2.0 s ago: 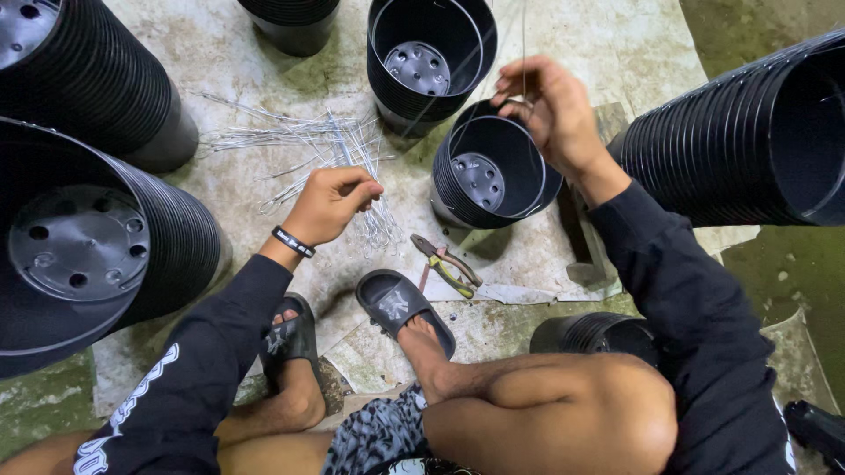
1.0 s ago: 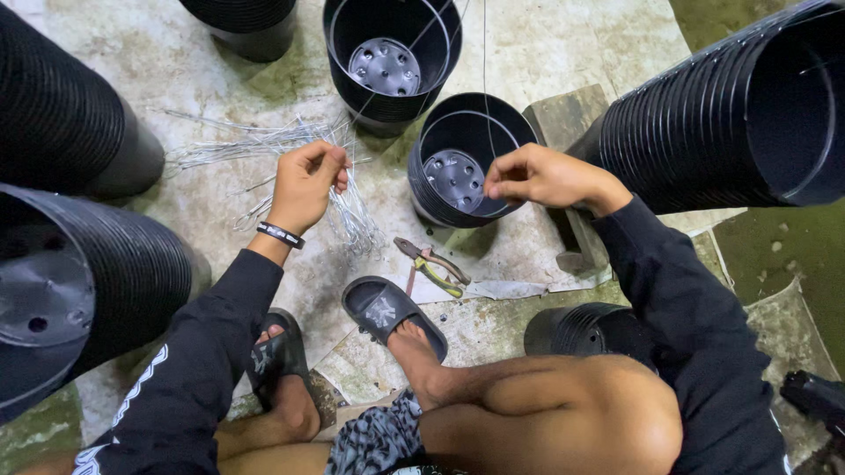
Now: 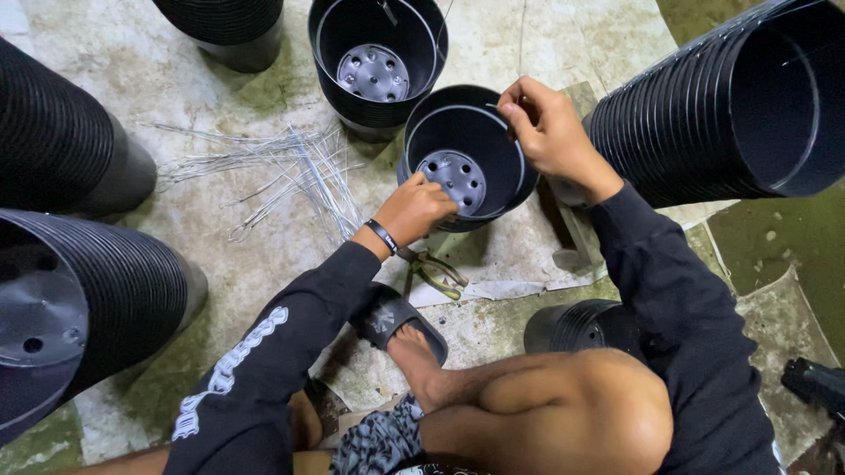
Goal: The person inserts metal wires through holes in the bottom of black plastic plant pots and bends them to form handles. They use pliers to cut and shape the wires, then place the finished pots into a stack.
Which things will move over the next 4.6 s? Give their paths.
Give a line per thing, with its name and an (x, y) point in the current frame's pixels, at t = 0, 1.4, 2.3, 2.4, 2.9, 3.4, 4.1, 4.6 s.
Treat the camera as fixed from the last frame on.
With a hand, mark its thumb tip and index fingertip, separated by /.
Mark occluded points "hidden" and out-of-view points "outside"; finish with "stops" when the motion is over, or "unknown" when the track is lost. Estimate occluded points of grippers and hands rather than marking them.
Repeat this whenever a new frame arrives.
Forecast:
black plastic plant pot: (466, 154) (385, 293) (363, 271) (363, 271) (367, 273) (364, 273) (373, 273) (392, 270)
metal wire hanger with hook: (519, 46) (373, 102) (347, 142) (347, 141) (345, 145) (348, 145) (389, 202) (400, 177)
left hand: (438, 211)/(452, 210) (393, 255)/(389, 228) (389, 264)/(396, 236) (388, 264)/(394, 237) (389, 266)/(395, 238) (391, 263)/(397, 236) (443, 278)/(435, 241) (362, 222)/(342, 193)
right hand: (505, 107)/(505, 112) (398, 191)/(403, 195) (408, 232)/(412, 236) (408, 233)/(412, 236) (408, 231)/(413, 235) (408, 233)/(413, 235) (444, 251)/(448, 251) (461, 249)/(462, 252)

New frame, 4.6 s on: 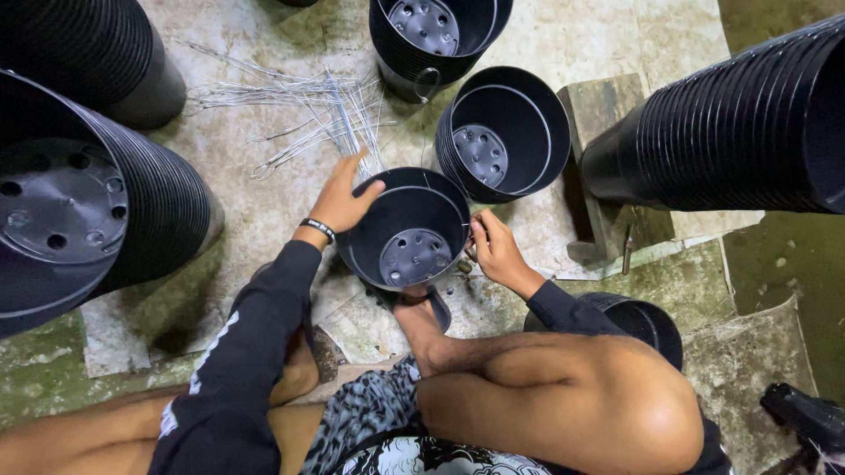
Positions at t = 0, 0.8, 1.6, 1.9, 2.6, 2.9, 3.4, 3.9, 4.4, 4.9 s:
metal wire hanger with hook: (425, 142) (448, 152) (431, 118) (431, 111) (460, 169) (468, 148) (468, 143) (454, 139) (449, 137) (453, 118)
left hand: (379, 183)/(364, 150) (370, 183)/(368, 178) (358, 184)/(363, 190) (351, 191)/(357, 195) (359, 200)/(364, 204) (365, 200)/(370, 204) (366, 202)/(372, 205) (367, 202)/(372, 206) (368, 203)/(374, 206) (361, 202)/(367, 203)
right hand: (473, 225)/(473, 228) (480, 221)/(479, 222) (474, 211)/(470, 204) (466, 231)/(471, 209) (461, 216)/(463, 200) (459, 215)/(463, 200) (453, 214)/(458, 207) (457, 207)/(463, 202) (453, 209)/(462, 204) (444, 209)/(458, 211)

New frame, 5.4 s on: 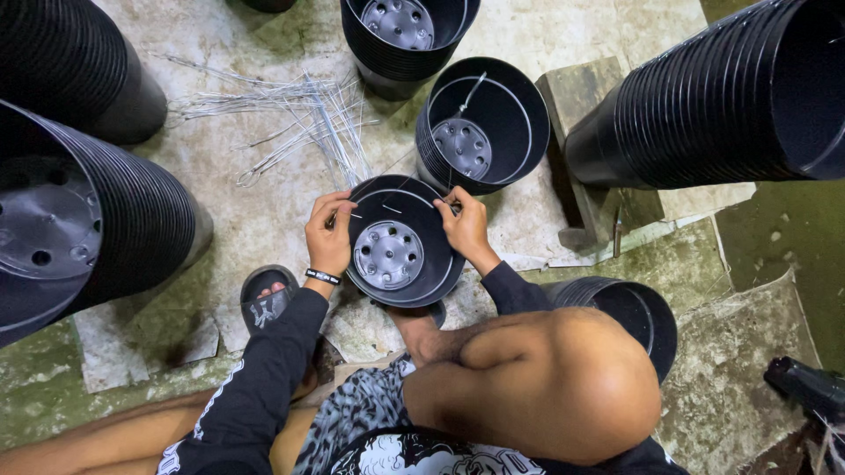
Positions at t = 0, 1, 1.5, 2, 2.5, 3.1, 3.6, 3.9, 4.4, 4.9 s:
black plastic plant pot: (400, 243) (396, 231) (388, 222) (387, 217) (386, 216) (385, 216) (386, 218) (387, 216) (373, 227) (382, 227)
metal wire hanger with hook: (444, 139) (322, 136) (323, 114) (325, 105) (326, 105) (327, 106) (335, 108) (333, 116) (314, 112) (342, 119)
left hand: (348, 205)/(353, 206) (330, 205)/(333, 202) (339, 190)/(336, 179) (360, 204)/(355, 192) (360, 201)/(356, 190) (358, 200)/(354, 191) (347, 209)/(343, 202) (352, 205)/(345, 197) (364, 226)/(354, 214) (382, 230)/(377, 218)
right hand: (437, 200)/(449, 207) (375, 288)/(355, 262) (434, 223)/(434, 208) (425, 216)/(427, 203) (422, 217)/(425, 203) (420, 219)/(422, 204) (401, 238)/(399, 225) (399, 237)/(398, 223) (416, 231)/(413, 215) (388, 247)/(385, 228)

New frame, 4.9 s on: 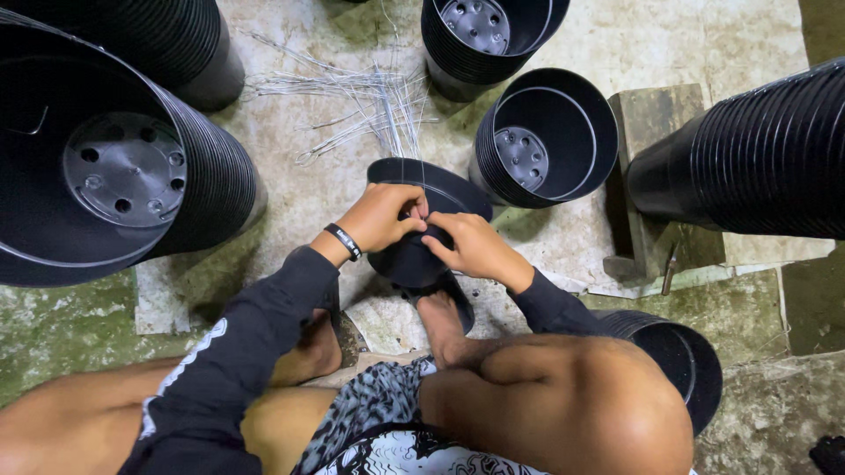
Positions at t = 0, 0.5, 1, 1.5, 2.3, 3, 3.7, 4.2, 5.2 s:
metal wire hanger with hook: (401, 112) (382, 131) (372, 117) (373, 128) (393, 124) (398, 126) (380, 107) (399, 126) (384, 113)
left hand: (423, 226)/(419, 213) (408, 235)/(397, 228) (417, 229)/(411, 227) (426, 233)/(419, 223) (423, 232)/(418, 224) (423, 233)/(429, 226) (430, 217)/(428, 214) (439, 215)/(429, 216) (438, 207)/(428, 209)
right hand: (426, 243)/(425, 224) (416, 247)/(421, 241) (423, 239)/(429, 233) (417, 216)/(417, 209) (430, 215)/(426, 211) (426, 201)/(427, 202) (437, 238)/(443, 219) (441, 233)/(443, 227) (447, 229)/(448, 217)

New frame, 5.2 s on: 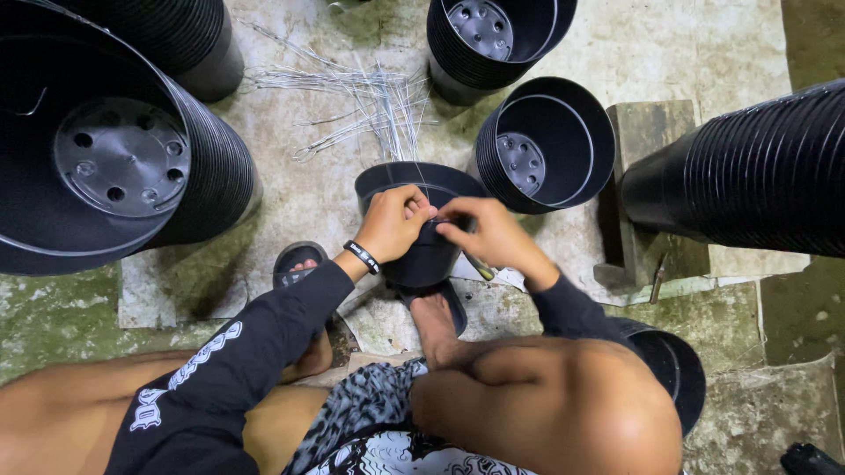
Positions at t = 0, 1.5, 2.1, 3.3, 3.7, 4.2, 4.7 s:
metal wire hanger with hook: (383, 112) (495, 67) (456, 100) (470, 106) (461, 105) (460, 102) (448, 107)
left hand: (433, 208)/(423, 210) (358, 177)/(354, 137) (381, 225)/(383, 207) (429, 223)/(423, 217) (430, 223)/(424, 222) (420, 210)/(422, 204) (424, 213)/(419, 215)
right hand: (442, 230)/(442, 219) (510, 198)/(501, 200) (483, 195)/(485, 168) (435, 204)/(436, 207) (432, 203)/(438, 209) (431, 202)/(437, 208) (429, 233)/(436, 218)

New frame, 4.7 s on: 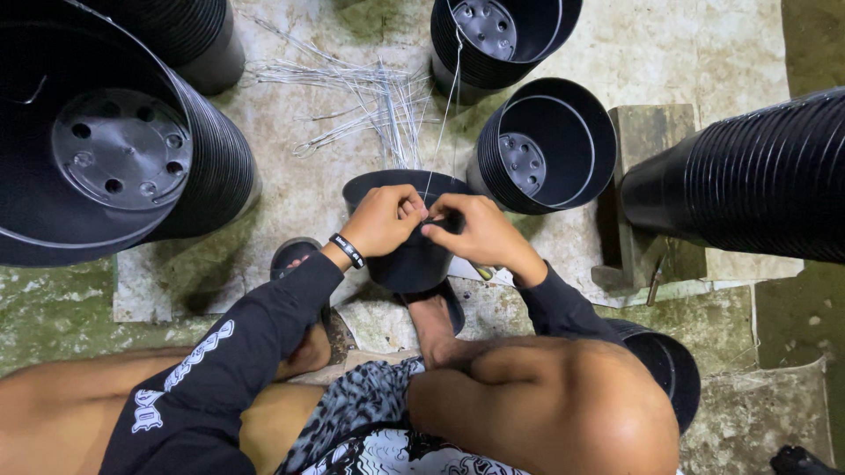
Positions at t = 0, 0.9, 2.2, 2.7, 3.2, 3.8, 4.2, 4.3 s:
black plastic plant pot: (409, 231) (415, 230) (407, 231) (412, 230) (419, 243) (422, 217) (404, 254) (400, 254)
metal wire hanger with hook: (449, 106) (485, 131) (448, 104) (459, 102) (474, 82) (436, 76) (373, 129) (371, 123)
left hand: (423, 212)/(418, 213) (428, 225)/(423, 223) (423, 211)/(419, 212) (401, 193)/(397, 188) (345, 183)/(346, 180) (422, 222)/(405, 212) (371, 105)/(368, 94) (378, 94)/(384, 100)
right hand: (428, 231)/(435, 217) (428, 239)/(436, 242) (427, 229)/(431, 223) (441, 218)/(446, 215) (508, 187)/(497, 190) (419, 253)/(419, 223) (413, 308)/(402, 289) (410, 314)/(400, 294)

